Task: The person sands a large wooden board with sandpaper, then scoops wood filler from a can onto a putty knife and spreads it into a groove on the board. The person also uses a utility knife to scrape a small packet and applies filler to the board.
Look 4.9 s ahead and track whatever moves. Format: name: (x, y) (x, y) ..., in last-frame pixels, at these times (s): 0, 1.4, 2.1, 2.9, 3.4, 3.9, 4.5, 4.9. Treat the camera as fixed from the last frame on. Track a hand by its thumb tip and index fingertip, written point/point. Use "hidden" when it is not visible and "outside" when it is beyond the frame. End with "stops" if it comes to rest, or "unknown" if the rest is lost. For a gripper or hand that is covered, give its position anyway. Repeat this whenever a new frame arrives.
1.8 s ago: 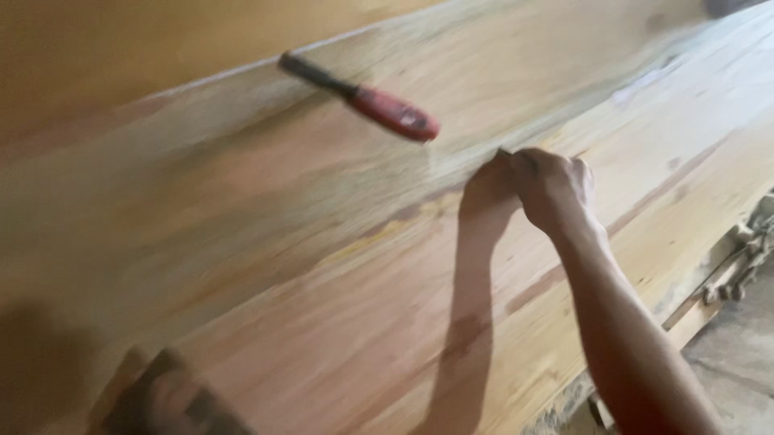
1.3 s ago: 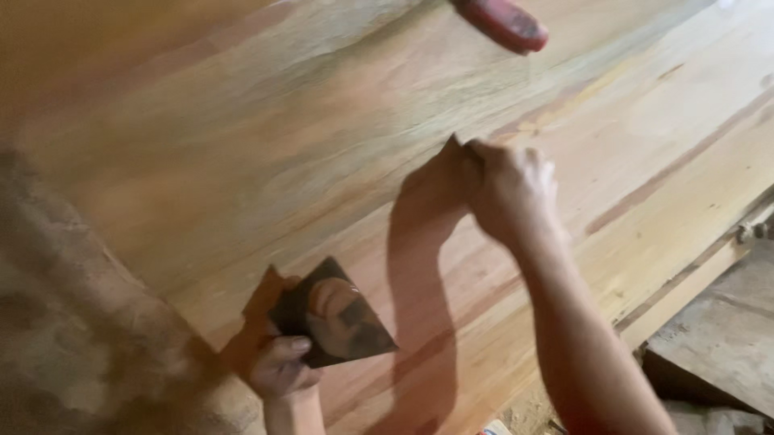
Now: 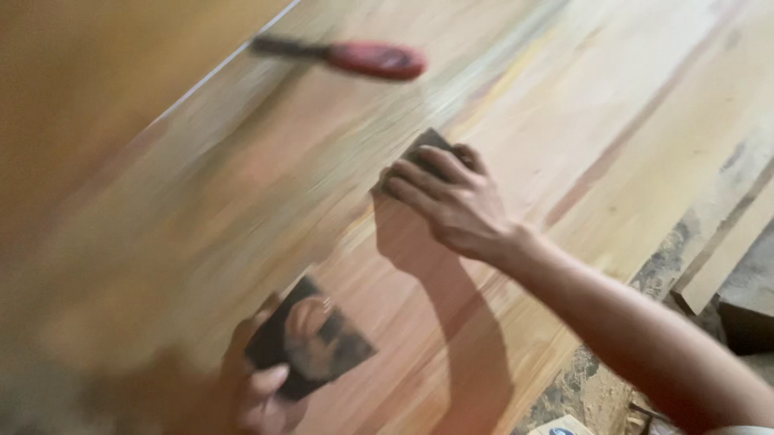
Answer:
square metal scraper with filler blob: (308, 340) (344, 337) (326, 340) (674, 332) (714, 317) (635, 258) (506, 223) (479, 222)
dark square metal scraper: (426, 155) (452, 134) (429, 288) (719, 310) (679, 331) (668, 264) (566, 253) (583, 85)
left hand: (281, 369)/(276, 312) (298, 362)/(286, 315) (304, 365)/(306, 327) (658, 344)/(654, 325) (717, 339)/(715, 313) (634, 283)/(633, 266) (496, 240)/(494, 228) (447, 233)/(434, 202)
right hand: (424, 204)/(393, 193) (457, 143)/(454, 119) (441, 290)/(430, 262) (737, 333)/(729, 317) (706, 354)/(694, 333) (687, 286)/(673, 268) (601, 254)/(567, 246) (611, 91)/(585, 80)

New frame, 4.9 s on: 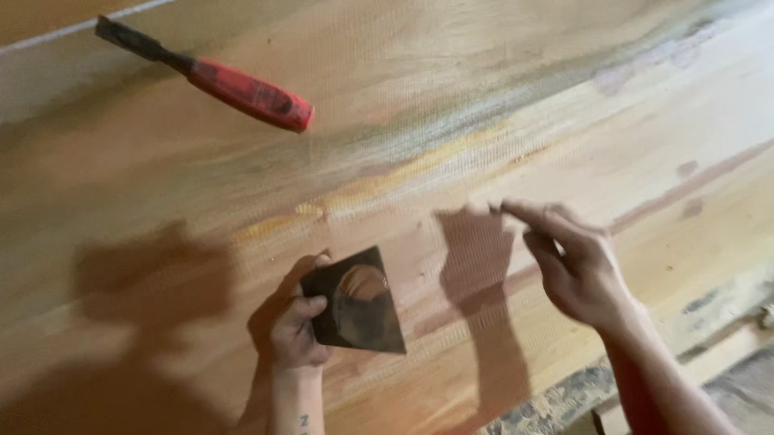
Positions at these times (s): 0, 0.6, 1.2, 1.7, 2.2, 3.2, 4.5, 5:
square metal scraper with filler blob: (354, 303) (346, 292) (443, 255) (409, 264) (416, 273) (201, 377) outside outside
dark square metal scraper: (502, 210) (496, 141) (581, 98) (622, 81) (577, 87) (373, 238) (317, 204) (199, 260)
left hand: (310, 304)/(318, 262) (310, 298)/(311, 244) (400, 261)/(415, 215) (382, 258)/(398, 222) (375, 282)/(383, 232) (161, 387)/(168, 325) outside/(165, 434) outside
right hand: (528, 229)/(504, 206) (487, 166)/(449, 147) (562, 132)/(525, 121) (603, 111)/(570, 97) (587, 93)/(579, 91) (397, 242)/(361, 226) (331, 214)/(305, 202) (231, 279)/(200, 261)

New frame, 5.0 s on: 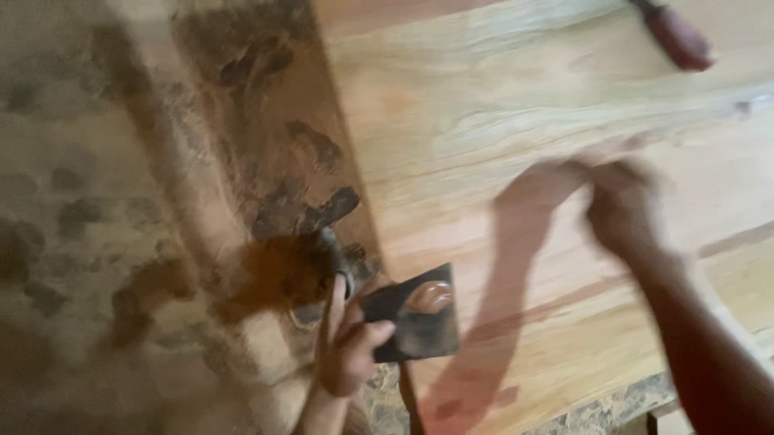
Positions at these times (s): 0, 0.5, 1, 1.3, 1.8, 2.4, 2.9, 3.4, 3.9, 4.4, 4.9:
square metal scraper with filler blob: (411, 317) (300, 341) (318, 219) (367, 161) (381, 192) (413, 197) (326, 185) (268, 78) (197, 77) (209, 93) (250, 207)
dark square metal scraper: (561, 169) (472, 198) (474, 204) (482, 231) (535, 212) (571, 191) (503, 186) (383, 214) (483, 200) (359, 231) (240, 322)
left hand: (384, 322)/(398, 292) (272, 350)/(295, 307) (277, 229)/(302, 208) (332, 164)/(361, 150) (346, 188)/(373, 179) (378, 188)/(406, 169) (288, 170)/(323, 149) (212, 44)/(268, 40) (128, 42)/(191, 29) (151, 83)/(216, 56) (224, 180)/(240, 168)
right hand: (592, 185)/(559, 169) (479, 212)/(443, 202) (455, 236)/(423, 209) (478, 249)/(447, 228) (517, 229)/(499, 206) (547, 214)/(540, 180) (508, 202)/(507, 198) (370, 234)/(382, 227) (481, 212)/(474, 214) (356, 245)/(357, 230) (263, 329)/(289, 278)

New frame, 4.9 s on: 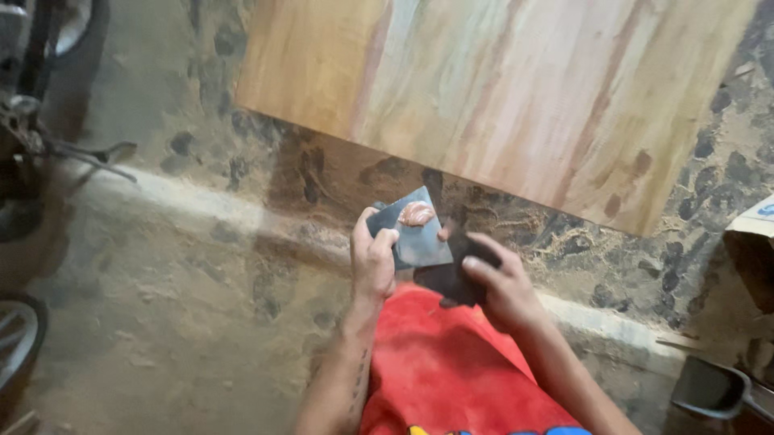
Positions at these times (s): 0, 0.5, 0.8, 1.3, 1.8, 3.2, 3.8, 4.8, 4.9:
square metal scraper with filler blob: (411, 231) (470, 309) (510, 334) (569, 410) (455, 402) (537, 357) (535, 344) (489, 302) (490, 309)
dark square metal scraper: (457, 268) (528, 335) (537, 392) outside outside (566, 414) (572, 410) (542, 328) (551, 329)
left hand: (393, 233)/(393, 223) (451, 304)/(454, 287) (488, 336)/(486, 325) (556, 409)/(559, 398) (439, 410)/(446, 393) (524, 350)/(532, 343) (514, 333)/(517, 323) (469, 296)/(472, 287) (466, 306)/(471, 295)
right hand: (467, 261)/(454, 238) (536, 338)/(530, 324) (542, 395)/(535, 380) outside outside outside/(580, 415) (563, 423)/(580, 387) (556, 325)/(569, 301) (565, 329)/(569, 305)

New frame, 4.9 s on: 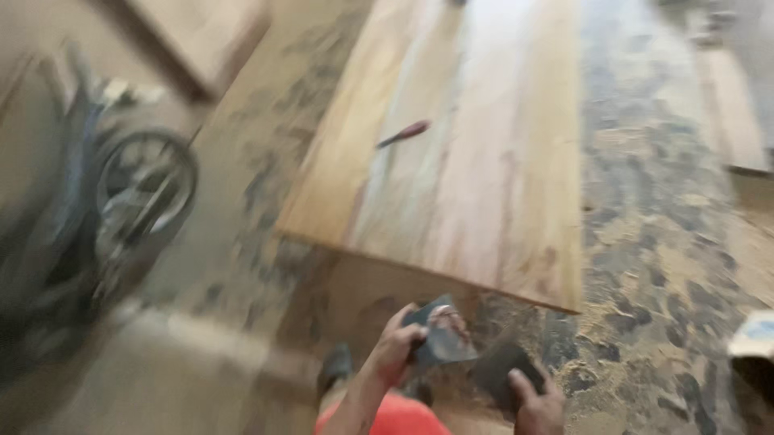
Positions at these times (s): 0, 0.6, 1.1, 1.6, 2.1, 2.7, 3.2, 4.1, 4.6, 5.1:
square metal scraper with filler blob: (439, 332) (403, 303) (416, 347) (426, 354) (394, 344) (365, 320) (353, 324) (386, 296) (389, 297) (397, 326)
dark square metal scraper: (505, 372) (482, 358) (436, 374) (431, 389) (417, 341) (413, 320) (450, 337) (410, 316) (385, 328) (426, 307)
left hand: (422, 330)/(424, 322) (389, 316)/(386, 297) (412, 372)/(421, 344) (430, 382)/(445, 365) (389, 378)/(407, 329) (363, 355)/(373, 312) (354, 353)/(365, 311) (385, 328)/(415, 267) (391, 325)/(398, 272) (384, 350)/(406, 303)
right hand: (512, 365)/(516, 351) (482, 362)/(479, 348) (440, 392)/(443, 369) (438, 399)/(436, 372) (415, 344)/(417, 322) (414, 325)/(419, 310) (445, 341)/(453, 328) (405, 327)/(407, 295) (400, 324)/(392, 299) (412, 319)/(410, 294)

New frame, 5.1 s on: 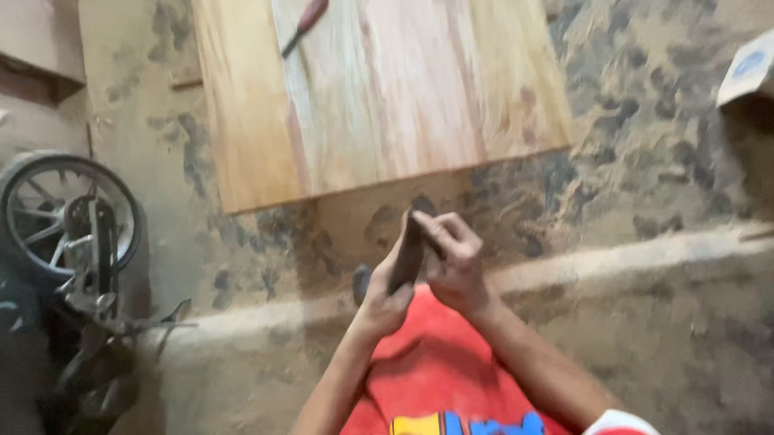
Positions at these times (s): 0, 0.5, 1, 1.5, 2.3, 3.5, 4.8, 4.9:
square metal scraper with filler blob: (405, 254) (395, 251) (422, 262) (413, 234) (424, 240) (408, 229) (388, 256) (385, 257)
dark square metal scraper: (427, 232) (482, 209) (453, 250) (513, 255) (497, 296) (457, 252) (406, 264) (408, 259)
left hand: (404, 283)/(403, 227) (408, 281)/(406, 236) (457, 294)/(420, 244) (432, 280)/(406, 210) (418, 273)/(409, 205) (425, 260)/(445, 206) (396, 279)/(399, 213) (392, 287)/(395, 214)
right hand: (417, 250)/(403, 228) (478, 200)/(490, 189) (456, 234)/(449, 235) (494, 253)/(502, 237) (492, 297)/(510, 270) (470, 256)/(472, 254) (422, 276)/(407, 252) (423, 268)/(410, 243)

